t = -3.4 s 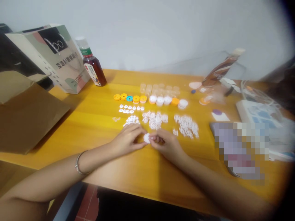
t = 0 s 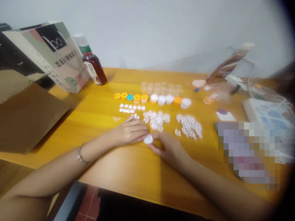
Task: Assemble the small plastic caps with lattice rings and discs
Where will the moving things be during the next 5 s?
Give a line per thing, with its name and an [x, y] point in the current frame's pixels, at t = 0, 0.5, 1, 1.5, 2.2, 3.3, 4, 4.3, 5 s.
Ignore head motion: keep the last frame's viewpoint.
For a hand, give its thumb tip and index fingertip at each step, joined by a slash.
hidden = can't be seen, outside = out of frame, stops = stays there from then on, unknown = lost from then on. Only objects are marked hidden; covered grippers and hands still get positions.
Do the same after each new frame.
left hand: [145, 137]/[149, 135] [144, 137]/[148, 136] [144, 137]/[147, 138] [142, 137]/[149, 137] [141, 143]/[147, 139] [134, 130]/[139, 126] [139, 125]/[140, 123] [138, 124]/[139, 123] [149, 141]/[151, 139]

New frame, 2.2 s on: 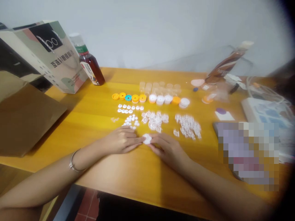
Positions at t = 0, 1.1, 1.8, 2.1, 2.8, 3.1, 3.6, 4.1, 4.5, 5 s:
left hand: [139, 144]/[146, 140] [133, 131]/[137, 127] [137, 126]/[138, 124] [136, 125]/[137, 123] [148, 142]/[150, 140] [147, 142]/[148, 141] [145, 142]/[146, 141] [145, 143]/[148, 141] [141, 137]/[143, 132] [135, 125]/[138, 124]
right hand: [151, 144]/[150, 146] [149, 145]/[149, 138] [151, 142]/[149, 137] [151, 143]/[148, 138] [150, 144]/[148, 140] [150, 144]/[147, 140] [149, 145]/[147, 138] [150, 139]/[150, 137] [151, 138]/[153, 137] [152, 137]/[153, 136]

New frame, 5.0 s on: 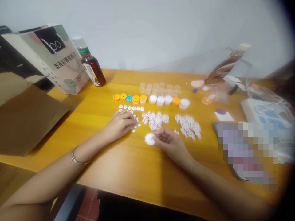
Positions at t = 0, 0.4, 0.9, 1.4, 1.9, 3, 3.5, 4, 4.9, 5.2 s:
small white disc: hidden hidden hidden hidden hidden [142, 134] [149, 133] hidden hidden hidden
left hand: [135, 125]/[138, 124] [134, 123]/[137, 123] [130, 122]/[133, 121] [133, 124]/[133, 123] [129, 127]/[130, 127] [141, 136]/[145, 133] [145, 139]/[149, 138] [145, 138]/[148, 136] [145, 140]/[149, 137] [144, 140]/[149, 139]
right hand: [152, 137]/[154, 136] [151, 143]/[153, 134] stops

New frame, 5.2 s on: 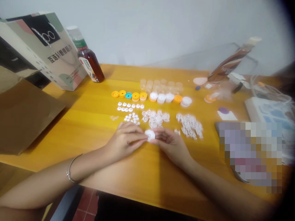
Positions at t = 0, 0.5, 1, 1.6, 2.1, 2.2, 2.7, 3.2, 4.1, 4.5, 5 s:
white round plastic cap: [150, 136] [149, 136] [147, 139] [147, 139] [150, 137] [150, 138] [149, 144] [149, 144] [151, 140] [152, 137] [152, 137]
orange round plastic cap: [178, 98] [178, 98] [178, 98] [178, 98] [178, 98] [178, 98] [178, 98] [180, 98] [140, 122] [141, 128] [146, 133]
left hand: [144, 140]/[149, 138] [146, 140]/[148, 130] [147, 142]/[146, 137] [147, 142]/[146, 138] [145, 136]/[146, 127] [145, 125]/[145, 119] [181, 99]/[180, 93] [180, 100]/[179, 93] [136, 123]/[144, 116] [137, 130]/[144, 120] [144, 137]/[148, 129]
right hand: [150, 141]/[151, 132] [151, 142]/[151, 133] [149, 144]/[148, 135] [150, 144]/[150, 134] [151, 144]/[151, 133] [151, 145]/[152, 133] [150, 153]/[148, 139] [150, 153]/[148, 139] [152, 148]/[151, 135] [153, 145]/[153, 133] [152, 144]/[152, 134]

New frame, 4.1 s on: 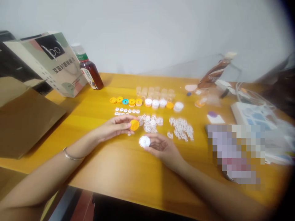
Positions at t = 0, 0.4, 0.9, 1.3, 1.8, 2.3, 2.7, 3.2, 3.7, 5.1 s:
orange round plastic cap: [134, 125] [136, 130] [140, 135] [142, 140] [142, 142] [144, 143] [142, 145] [142, 147] [143, 149] [144, 150]
left hand: [131, 126]/[138, 119] [132, 132]/[139, 124] [138, 139]/[142, 132] [144, 146]/[147, 135] [144, 148]/[147, 137] [143, 150]/[149, 140] [143, 152]/[150, 141] [144, 153]/[148, 147] [147, 160]/[149, 149] [139, 131]/[143, 126]
right hand: [145, 150]/[145, 137] [146, 146]/[147, 135] [145, 146]/[146, 136] [145, 147]/[144, 137] [145, 147]/[144, 138] [144, 149]/[144, 139] [147, 147]/[150, 133] [165, 129]/[165, 129] [171, 122]/[174, 119] [158, 124]/[161, 116]

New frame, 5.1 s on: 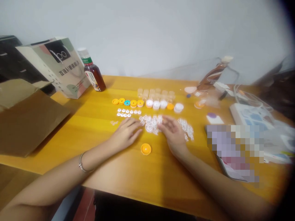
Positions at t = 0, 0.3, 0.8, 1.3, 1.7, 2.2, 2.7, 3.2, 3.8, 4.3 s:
white lattice frame piece: [160, 123] [154, 126] [152, 130] [151, 130] [150, 131] [151, 132] [150, 133] [150, 132] [148, 133] [148, 134]
white lattice ring: hidden hidden [144, 125] [143, 127] [144, 130] [146, 131] [148, 132] stops
left hand: [141, 131]/[145, 126] [142, 126]/[143, 124] [142, 126]/[145, 125] [143, 130]/[145, 120] [144, 132]/[145, 126] [146, 134]/[147, 128] [147, 134]/[148, 129] [148, 135]/[150, 128] [148, 134]/[149, 129] [148, 133]/[148, 130]
right hand: [159, 124]/[162, 116] [154, 131]/[159, 121] [151, 136]/[154, 134] [151, 136]/[154, 136] [150, 137]/[153, 138] [148, 139]/[150, 139] [148, 140]/[150, 140] [148, 140]/[149, 140] [149, 137]/[148, 141] [149, 137]/[148, 142]

